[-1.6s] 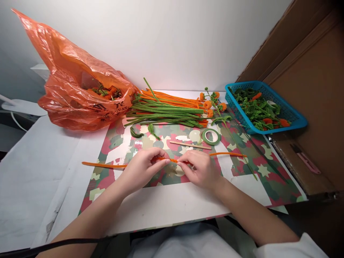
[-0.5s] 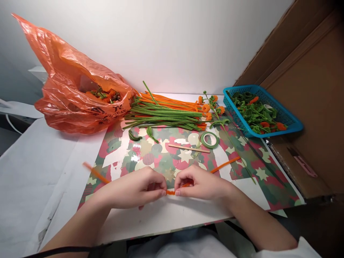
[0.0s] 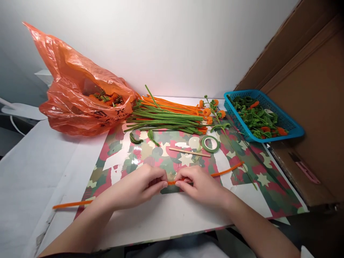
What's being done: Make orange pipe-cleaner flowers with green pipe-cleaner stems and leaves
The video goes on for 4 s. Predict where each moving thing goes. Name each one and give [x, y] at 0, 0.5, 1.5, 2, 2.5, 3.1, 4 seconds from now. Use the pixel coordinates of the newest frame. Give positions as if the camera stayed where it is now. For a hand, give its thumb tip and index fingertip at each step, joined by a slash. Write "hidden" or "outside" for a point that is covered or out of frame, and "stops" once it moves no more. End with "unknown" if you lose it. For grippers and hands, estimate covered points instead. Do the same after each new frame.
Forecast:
long orange pipe cleaner: [171, 183] [173, 199] [174, 168] [172, 172] [173, 169] stops
left hand: [167, 183]/[159, 193] [171, 200]/[162, 208] [164, 167]/[163, 175] [166, 170]/[162, 182] [166, 167]/[165, 170] [166, 169]/[164, 178] [165, 167]/[166, 170]
right hand: [178, 183]/[177, 189] [185, 193]/[176, 196] [179, 167]/[180, 175] [180, 172]/[177, 176] [179, 169]/[178, 173] [180, 169]/[179, 174] [179, 169]/[177, 171]

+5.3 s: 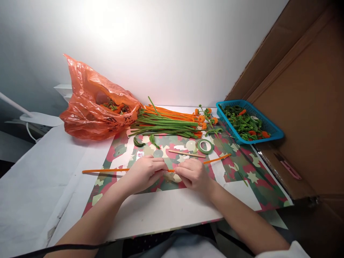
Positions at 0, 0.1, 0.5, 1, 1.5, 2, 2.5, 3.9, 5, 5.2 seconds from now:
long orange pipe cleaner: [170, 171] [170, 170] [195, 158] [197, 149] [202, 145] [232, 174] [238, 183] [223, 178] [236, 185] [240, 189]
wooden stick: [187, 153] [187, 153] [187, 153] [187, 153] [187, 153] [187, 153] [184, 152] [169, 139] [189, 175] [188, 178]
left hand: [165, 168]/[166, 174] [165, 168]/[165, 173] [157, 156]/[153, 164] [131, 137]/[126, 146] [133, 138]/[128, 148] [173, 146]/[169, 155] [179, 152]/[174, 155] [160, 143]/[156, 156] [169, 162]/[170, 168] [170, 164]/[171, 167]
right hand: [179, 171]/[175, 176] [179, 170]/[175, 176] [235, 161]/[231, 162] [253, 163]/[247, 164] [266, 157]/[266, 154] [186, 160]/[180, 155] [194, 148]/[191, 155] [174, 164]/[181, 173] [184, 152]/[187, 159] [183, 153]/[187, 161]

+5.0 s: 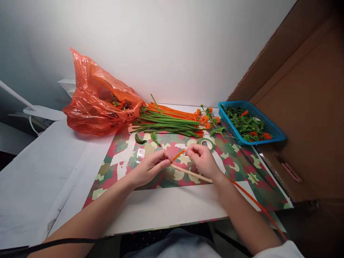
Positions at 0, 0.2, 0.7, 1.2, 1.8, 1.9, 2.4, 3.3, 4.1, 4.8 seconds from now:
long orange pipe cleaner: [236, 184] [240, 187] [225, 174] [244, 197] [174, 165] [174, 163] [218, 173] [170, 170] [166, 160] [170, 163]
wooden stick: [189, 173] [188, 176] [182, 159] [181, 162] [184, 181] [184, 175] [181, 156] [183, 180] [180, 159] [175, 162]
left hand: [169, 159]/[170, 165] [171, 162]/[172, 164] [167, 152]/[168, 154] [164, 149]/[160, 152] [171, 161]/[171, 164] [170, 159]/[171, 161] [165, 151]/[165, 151] [172, 159]/[167, 165] [162, 148]/[159, 152] [162, 155]/[163, 162]
right hand: [185, 150]/[188, 157] [185, 151]/[188, 159] [170, 173]/[173, 179] [173, 166]/[175, 174] [179, 158]/[178, 165] [180, 158]/[178, 166] [173, 165]/[170, 172] [174, 167]/[176, 171] [166, 177]/[171, 180] [182, 172]/[179, 170]

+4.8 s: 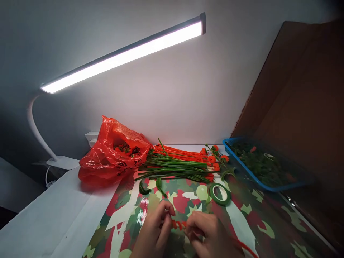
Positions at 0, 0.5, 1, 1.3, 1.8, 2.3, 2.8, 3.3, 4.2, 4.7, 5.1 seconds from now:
long orange pipe cleaner: [179, 225] [186, 220] [183, 223] [183, 223] [184, 238] [184, 225] [181, 231] [186, 217] [186, 232] [185, 228] [186, 224]
wooden stick: [185, 226] [198, 210] [198, 213] [202, 214] [202, 225] [201, 213] [201, 217] [202, 209] [209, 217] [200, 212] [200, 212]
left hand: [169, 212]/[171, 222] [179, 217]/[179, 230] [174, 215]/[173, 238] [176, 214]/[168, 242] [188, 233]/[168, 253] [182, 216]/[170, 244] [183, 219]/[175, 246] [180, 223]/[180, 223] [187, 232]/[176, 255] [180, 234]/[184, 242] [180, 228]/[183, 228]
right hand: [196, 241]/[191, 238] [191, 227]/[184, 242] [187, 233]/[198, 243] [190, 225]/[184, 212] [192, 232]/[184, 235] [189, 220]/[190, 220] [179, 238]/[183, 233] [192, 212]/[193, 217] [186, 237]/[183, 233] [186, 228]/[185, 227] [187, 221]/[187, 228]

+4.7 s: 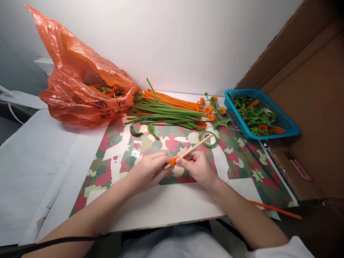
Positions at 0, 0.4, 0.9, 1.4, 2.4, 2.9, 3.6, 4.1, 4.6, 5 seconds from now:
long orange pipe cleaner: [174, 161] [174, 159] [174, 157] [174, 158] [175, 155] [175, 153] [175, 164] [178, 154] [176, 152] [176, 152]
wooden stick: [189, 151] [188, 151] [193, 150] [195, 150] [193, 148] [191, 149] [198, 153] [193, 147] [191, 146] [190, 146]
left hand: [169, 165]/[172, 170] [169, 161]/[172, 161] [175, 160]/[169, 163] [173, 160]/[165, 167] [172, 158]/[169, 155] [168, 157]/[170, 157] [175, 162]/[167, 174] [172, 160]/[171, 156] [168, 157]/[169, 159] [168, 157]/[168, 159]
right hand: [174, 161]/[174, 161] [176, 157]/[175, 161] [175, 156]/[174, 158] [175, 160]/[172, 162] [179, 152]/[175, 155] [181, 148]/[179, 154] [179, 160]/[171, 164] [185, 145]/[179, 152] [186, 143]/[177, 148] [184, 144]/[185, 149]

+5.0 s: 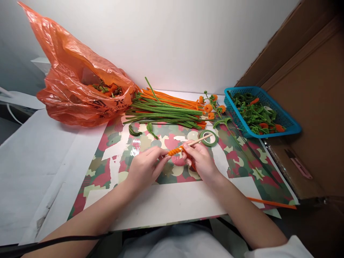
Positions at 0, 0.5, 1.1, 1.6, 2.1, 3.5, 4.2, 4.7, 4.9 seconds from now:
long orange pipe cleaner: [175, 151] [175, 154] [173, 156] [173, 160] [171, 165] [173, 157] [174, 158] [175, 159] [172, 161]
wooden stick: [189, 145] [190, 148] [192, 153] [199, 154] [198, 157] [199, 154] [195, 147] [197, 152] [196, 158]
left hand: [167, 156]/[167, 158] [166, 158]/[167, 161] [167, 157]/[167, 166] [173, 155]/[161, 174] [173, 161]/[152, 174] [168, 158]/[169, 164] [171, 161]/[167, 169] [173, 159]/[166, 175] [170, 156]/[156, 170]
right hand: [183, 143]/[184, 148] [181, 149]/[179, 152] [175, 158]/[174, 156] [171, 165]/[171, 160] [174, 167]/[171, 164] [174, 159]/[175, 159] [176, 155]/[177, 155] [174, 162]/[175, 158] [172, 164]/[171, 161]

